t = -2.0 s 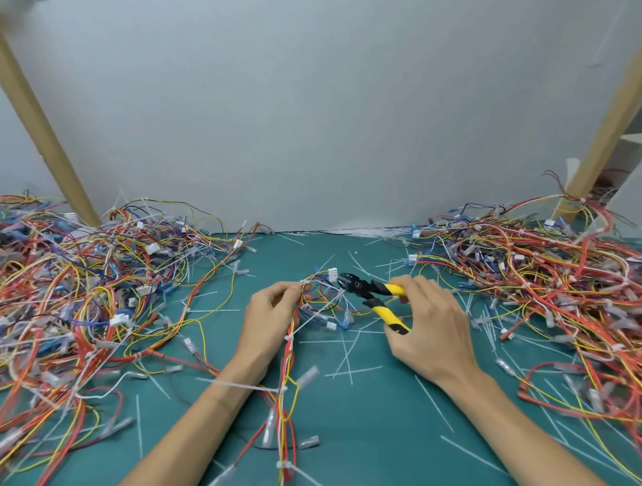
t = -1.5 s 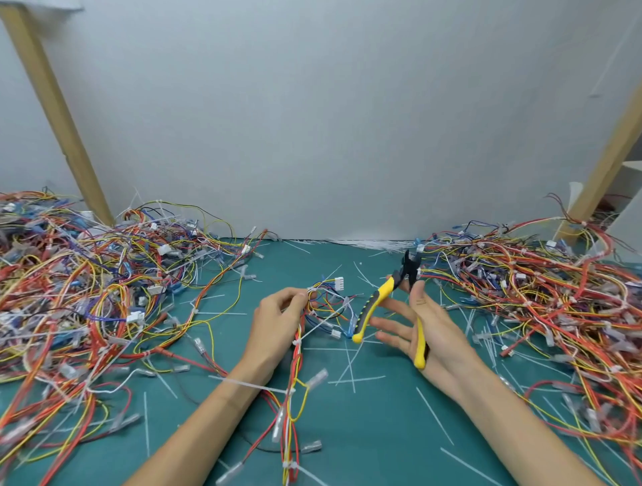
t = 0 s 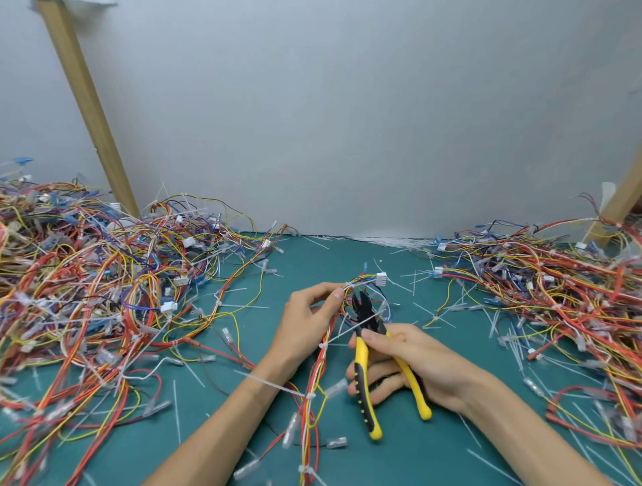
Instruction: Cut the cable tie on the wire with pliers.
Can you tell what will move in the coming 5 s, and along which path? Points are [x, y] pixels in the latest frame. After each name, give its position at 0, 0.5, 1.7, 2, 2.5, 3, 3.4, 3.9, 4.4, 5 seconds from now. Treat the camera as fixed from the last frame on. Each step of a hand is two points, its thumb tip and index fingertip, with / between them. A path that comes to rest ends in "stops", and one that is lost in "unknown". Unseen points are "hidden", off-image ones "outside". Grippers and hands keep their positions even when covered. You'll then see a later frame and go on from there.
yellow and black pliers: [379, 356] [382, 350] [393, 354] [394, 355] [391, 355] [383, 355] [383, 357] [394, 353] [393, 358] [387, 361]
multicolored wire harness with cable ties: [323, 348] [315, 353] [309, 353] [311, 352] [311, 353] [310, 352] [311, 353] [313, 354] [309, 352] [303, 348]
left hand: [340, 291]/[352, 291] [346, 299]/[360, 294] [348, 304]/[359, 301] [348, 303]/[360, 299] [348, 304]/[359, 302] [348, 304]/[359, 301] [347, 305]/[358, 301] [350, 306]/[361, 305] [350, 306]/[362, 309] [345, 303]/[359, 311]
right hand: [355, 334]/[350, 352] [355, 325]/[359, 345] [359, 323]/[367, 347] [359, 322]/[366, 348] [359, 322]/[363, 348] [358, 322]/[355, 345] [357, 322]/[358, 347] [365, 321]/[368, 345] [364, 328]/[362, 348] [366, 314]/[357, 354]

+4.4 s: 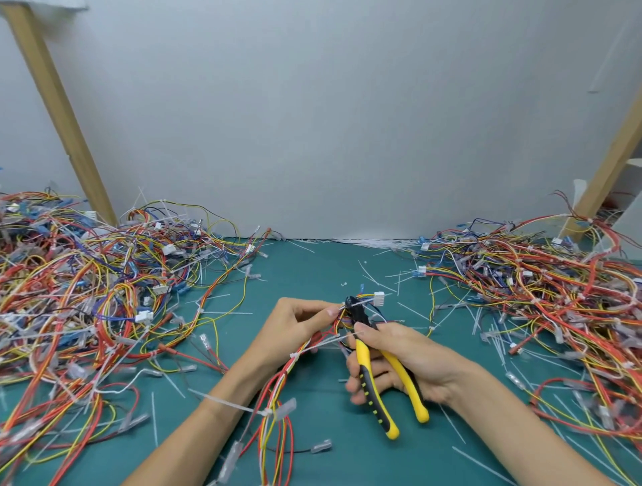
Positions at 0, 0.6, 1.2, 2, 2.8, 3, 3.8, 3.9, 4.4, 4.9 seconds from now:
yellow and black pliers: [377, 359] [372, 362] [373, 363] [371, 362] [365, 366] [365, 367] [370, 367] [367, 366] [355, 327] [364, 325]
multicolored wire harness with cable ties: [294, 357] [288, 353] [284, 351] [281, 348] [279, 348] [279, 347] [282, 349] [284, 349] [287, 329] [286, 326]
left hand: [334, 308]/[346, 311] [329, 305]/[343, 313] [329, 306]/[341, 314] [326, 305]/[339, 304] [325, 310]/[337, 307] [327, 311]/[340, 311] [329, 312]/[341, 308] [330, 312]/[341, 309] [296, 285]/[305, 283] [292, 280]/[311, 288]
right hand: [347, 330]/[346, 350] [349, 316]/[341, 357] [350, 329]/[345, 356] [355, 323]/[345, 364] [331, 316]/[344, 365] [331, 318]/[345, 365] [336, 321]/[353, 367] [338, 322]/[350, 369] [357, 278]/[333, 316] [354, 278]/[348, 320]

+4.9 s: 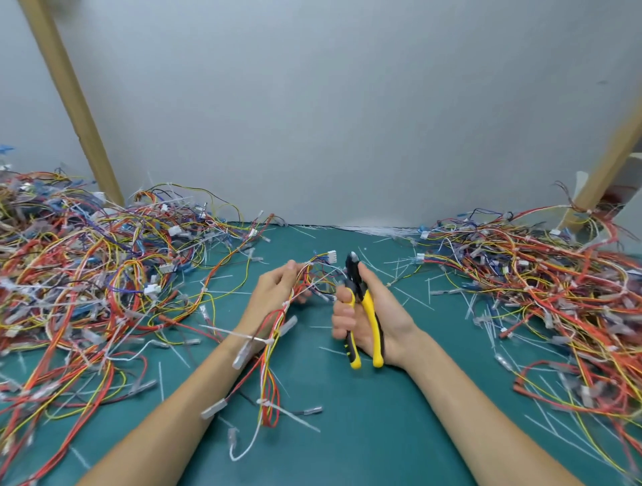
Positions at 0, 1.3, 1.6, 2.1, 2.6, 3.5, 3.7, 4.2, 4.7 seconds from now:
yellow and black pliers: [360, 306] [370, 298] [385, 294] [371, 302] [370, 308] [375, 308] [369, 325] [362, 312] [357, 318]
multicolored wire harness with cable ties: [286, 306] [333, 230] [336, 235] [310, 279] [308, 294] [283, 283] [289, 285] [307, 292] [311, 295]
left hand: [293, 262]/[311, 271] [369, 207]/[355, 207] [350, 237]/[343, 260] [282, 284]/[304, 266] [335, 272]/[310, 290] [277, 252]/[277, 250] [299, 260]/[284, 256] [321, 286]/[322, 266] [321, 283]/[330, 260]
right hand: [352, 261]/[345, 300] [377, 261]/[355, 281] [394, 260]/[375, 275] [366, 262]/[353, 295] [361, 266]/[351, 306] [361, 273]/[341, 295] [345, 282]/[338, 318] [352, 270]/[335, 307] [342, 285]/[331, 318]

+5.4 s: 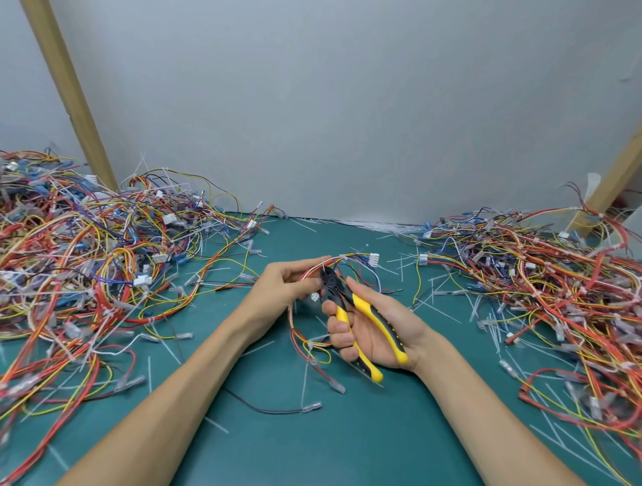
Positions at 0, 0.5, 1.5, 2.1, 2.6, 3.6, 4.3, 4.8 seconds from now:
left hand: [321, 284]/[336, 259] [325, 277]/[327, 272] [320, 267]/[332, 271] [319, 258]/[334, 274] [330, 277]/[337, 275] [326, 281]/[315, 280] [330, 284]/[316, 279] [324, 278]/[314, 276]
right hand: [340, 280]/[328, 312] [346, 277]/[321, 304] [340, 277]/[328, 303] [341, 279]/[334, 314] [349, 275]/[337, 314] [338, 275]/[333, 315] [333, 276]/[330, 314] [320, 293]/[339, 322]

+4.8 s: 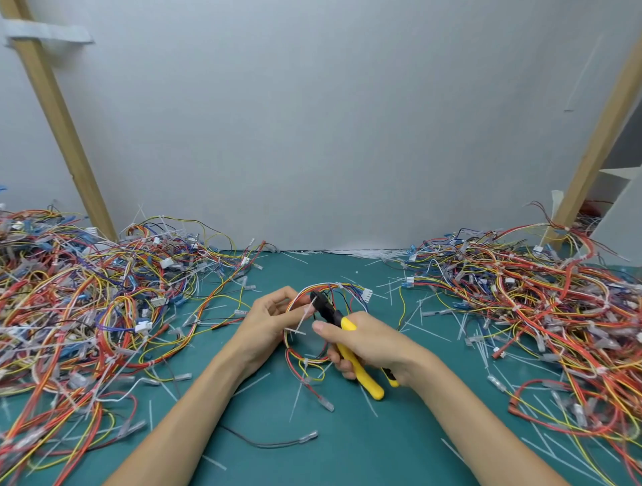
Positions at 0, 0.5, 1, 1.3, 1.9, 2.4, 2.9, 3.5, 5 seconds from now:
yellow and black pliers: [347, 341] [348, 328] [346, 329] [348, 330] [370, 344] [365, 353] [355, 356] [351, 350] [403, 292]
multicolored wire harness with cable ties: [306, 321] [312, 319] [316, 309] [316, 310] [320, 317] [319, 314] [319, 316] [319, 317] [326, 303]
left hand: [313, 310]/[304, 309] [314, 316]/[311, 312] [315, 322]/[319, 307] [307, 314]/[325, 302] [316, 298]/[323, 312] [313, 295]/[319, 314] [312, 299]/[316, 315] [315, 300]/[322, 315] [300, 293]/[313, 282]
right hand: [311, 324]/[330, 351] [322, 326]/[349, 344] [335, 330]/[342, 326] [335, 334]/[344, 325] [327, 332]/[354, 362] [328, 317]/[341, 362] [318, 318]/[337, 359] [310, 345]/[338, 359] [386, 259]/[383, 292]

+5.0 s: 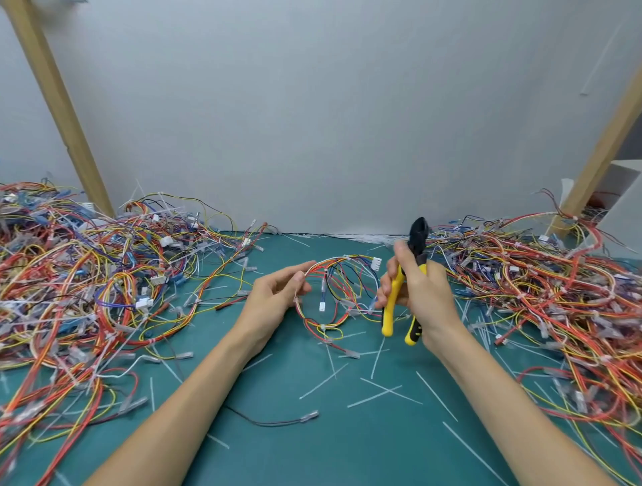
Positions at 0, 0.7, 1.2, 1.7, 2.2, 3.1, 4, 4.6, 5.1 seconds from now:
yellow and black pliers: [409, 276] [364, 290] [391, 279] [370, 284] [365, 296] [360, 302] [389, 303] [366, 304] [379, 300]
left hand: [303, 275]/[317, 264] [307, 286]/[309, 259] [306, 282]/[309, 273] [302, 278]/[312, 266] [305, 278]/[316, 278] stops
right hand: [394, 242]/[390, 276] [344, 305]/[368, 299] [357, 307]/[380, 298] [342, 314]/[359, 294] [340, 306]/[351, 314] [350, 309]/[343, 309] [364, 295]/[366, 286] [352, 316]/[339, 291] [381, 273]/[350, 280]

